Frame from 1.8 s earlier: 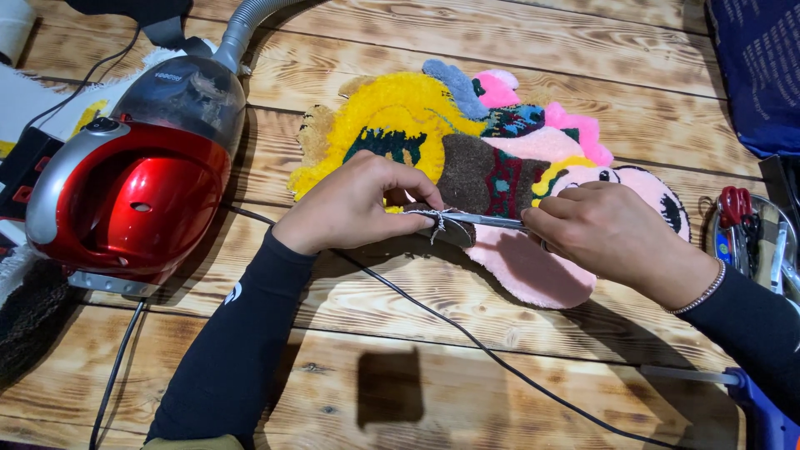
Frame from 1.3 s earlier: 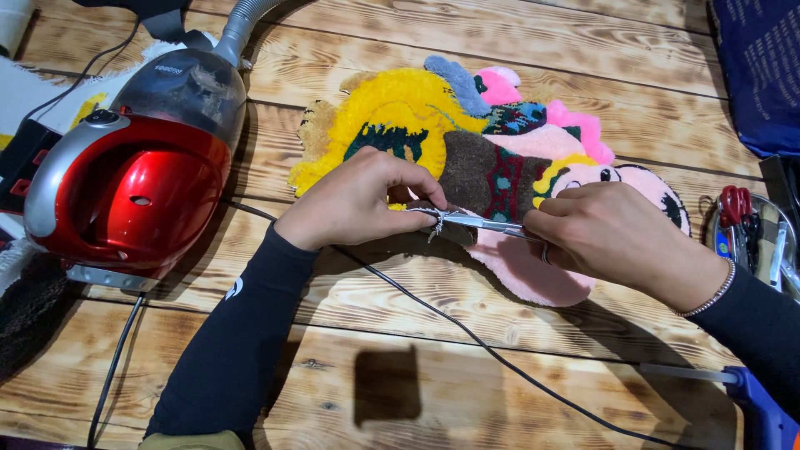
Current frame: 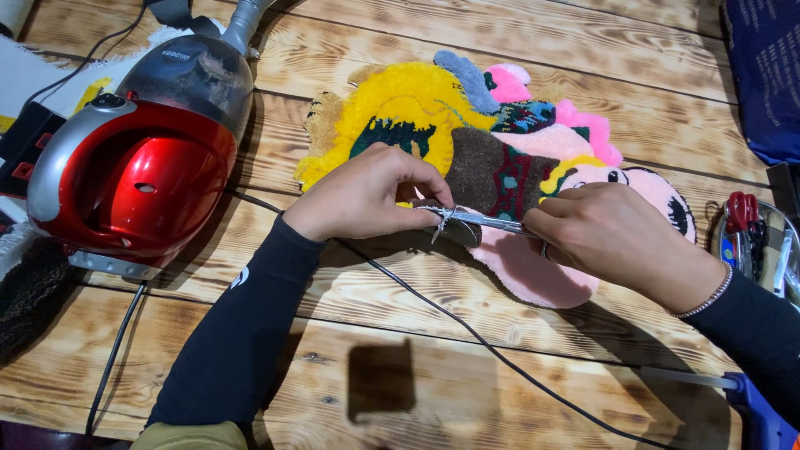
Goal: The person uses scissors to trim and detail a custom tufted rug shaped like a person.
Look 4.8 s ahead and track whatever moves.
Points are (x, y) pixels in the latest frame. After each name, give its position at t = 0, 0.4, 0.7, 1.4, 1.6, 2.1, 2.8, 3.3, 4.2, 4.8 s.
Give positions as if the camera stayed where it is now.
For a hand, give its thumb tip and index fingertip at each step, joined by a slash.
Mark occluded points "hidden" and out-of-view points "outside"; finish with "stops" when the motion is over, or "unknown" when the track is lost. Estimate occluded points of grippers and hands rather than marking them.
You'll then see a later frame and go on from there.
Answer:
silver metal scissors: (496, 222) (500, 223) (499, 224) (498, 221) (498, 223) (500, 225) (498, 225) (500, 225) (510, 221) (528, 232)
left hand: (436, 223)/(446, 205) (435, 224)/(445, 207) (435, 223)/(444, 206) (435, 224)/(444, 205) (436, 224)/(444, 206) (435, 222)/(444, 206) (435, 222)/(444, 206) (434, 221)/(444, 205) (426, 225)/(444, 187) (442, 237)/(468, 209)
right hand: (543, 248)/(547, 231) (549, 258)/(546, 235) (548, 248)/(548, 232) (545, 248)/(547, 229) (545, 250)/(542, 230) (552, 252)/(549, 233) (543, 253)/(546, 231) (549, 251)/(548, 230) (558, 249)/(557, 227) (586, 260)/(592, 237)

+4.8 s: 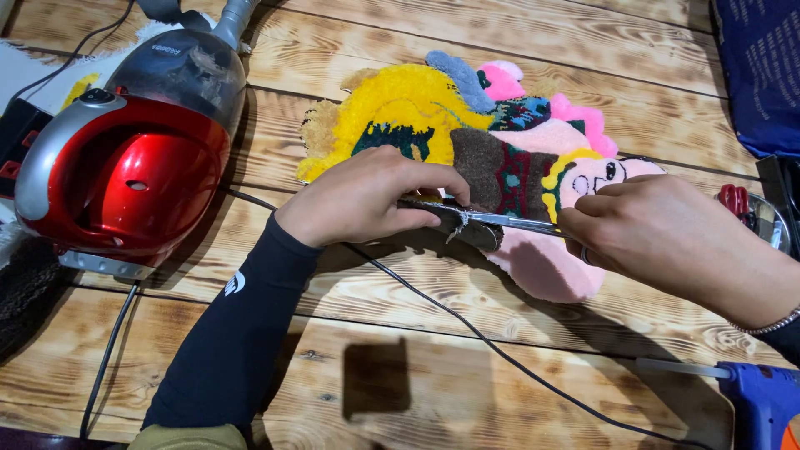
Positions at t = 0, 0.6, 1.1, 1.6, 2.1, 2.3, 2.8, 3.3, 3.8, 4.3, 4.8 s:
silver metal scissors: (522, 224) (530, 231) (554, 233) (561, 234) (560, 232) (560, 233) (558, 233) (556, 235) (556, 234) (550, 246) (553, 242)
colorful person-shaped tufted rug: (491, 169) (499, 171) (506, 174) (512, 174) (512, 174) (512, 174) (513, 173) stops
left hand: (437, 229)/(462, 200) (449, 231)/(472, 206) (468, 228)/(490, 206) (475, 227)/(497, 207) (477, 231)/(503, 204) (480, 234)/(512, 203) (478, 232)/(502, 201) (478, 229)/(498, 203) (477, 233)/(496, 208) (478, 232)/(500, 195) (479, 233)/(499, 203)
right hand: (580, 251)/(586, 228) (590, 269)/(589, 245) (617, 269)/(616, 251) (624, 272)/(626, 254) (618, 269)/(616, 245) (619, 269)/(618, 247) (614, 270)/(614, 243) (611, 269)/(609, 244) (610, 267)/(613, 246) (593, 286)/(590, 270) (603, 284)/(607, 259)

